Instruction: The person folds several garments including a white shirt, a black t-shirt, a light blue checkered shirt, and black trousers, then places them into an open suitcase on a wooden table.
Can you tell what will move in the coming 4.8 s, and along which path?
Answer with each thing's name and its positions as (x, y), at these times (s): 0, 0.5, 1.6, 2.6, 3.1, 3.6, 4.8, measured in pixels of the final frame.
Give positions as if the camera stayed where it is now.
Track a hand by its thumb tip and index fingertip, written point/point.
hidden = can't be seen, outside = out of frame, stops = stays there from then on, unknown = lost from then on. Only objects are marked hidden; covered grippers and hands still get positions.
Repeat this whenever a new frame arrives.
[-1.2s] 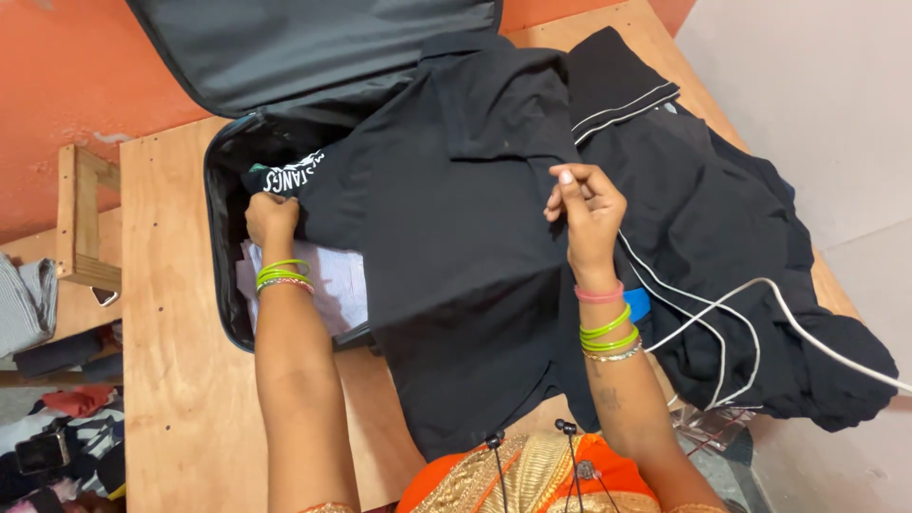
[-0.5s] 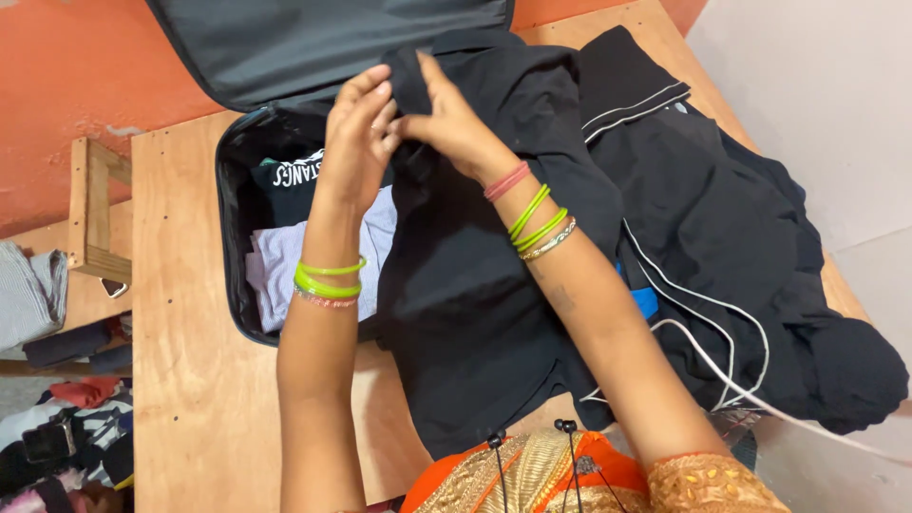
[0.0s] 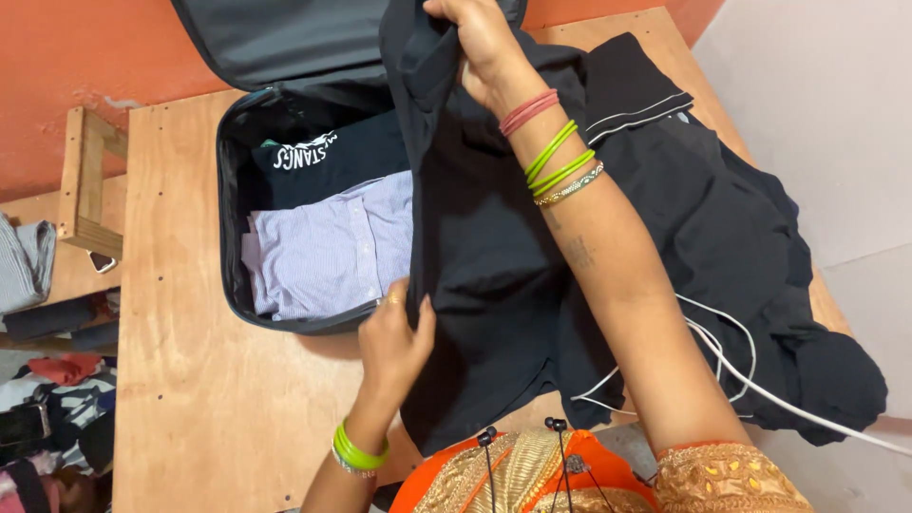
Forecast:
black collared t-shirt: (492, 235) (531, 218) (541, 227) (534, 225) (534, 223) (536, 222) (552, 247)
left hand: (426, 297)/(410, 279) (491, 415)/(487, 389) (478, 153)/(479, 134) (432, 84)/(427, 78) (530, 334)/(529, 319) (482, 339)/(471, 321) (511, 418)/(522, 398)
right hand: (434, 3)/(431, 8) (569, 2)/outside (580, 79)/(590, 57) (573, 88)/(570, 69) (573, 198)/(565, 182) (620, 279)/(620, 266) (643, 374)/(623, 331)

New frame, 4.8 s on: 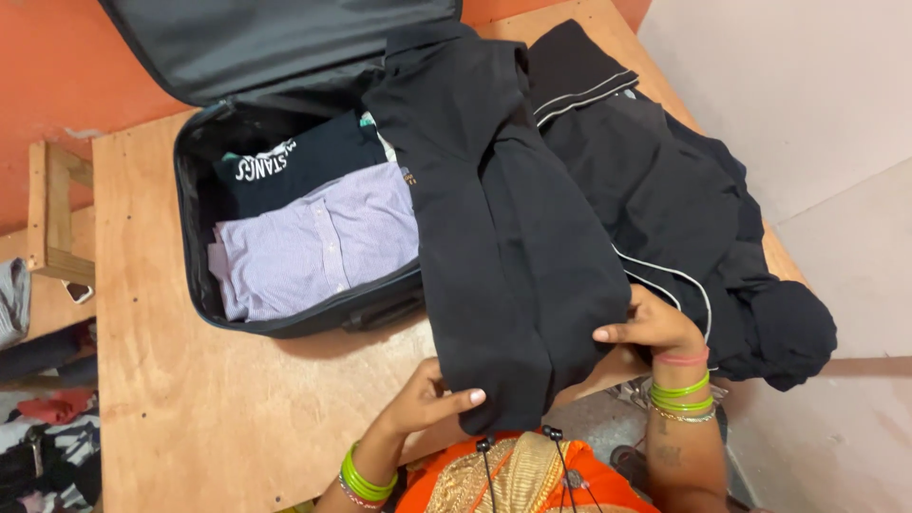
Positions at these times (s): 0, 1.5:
black collared t-shirt: (506, 228) (499, 259)
left hand: (481, 399)/(491, 379) (460, 434)/(438, 415)
right hand: (605, 341)/(584, 303) (640, 391)/(620, 355)

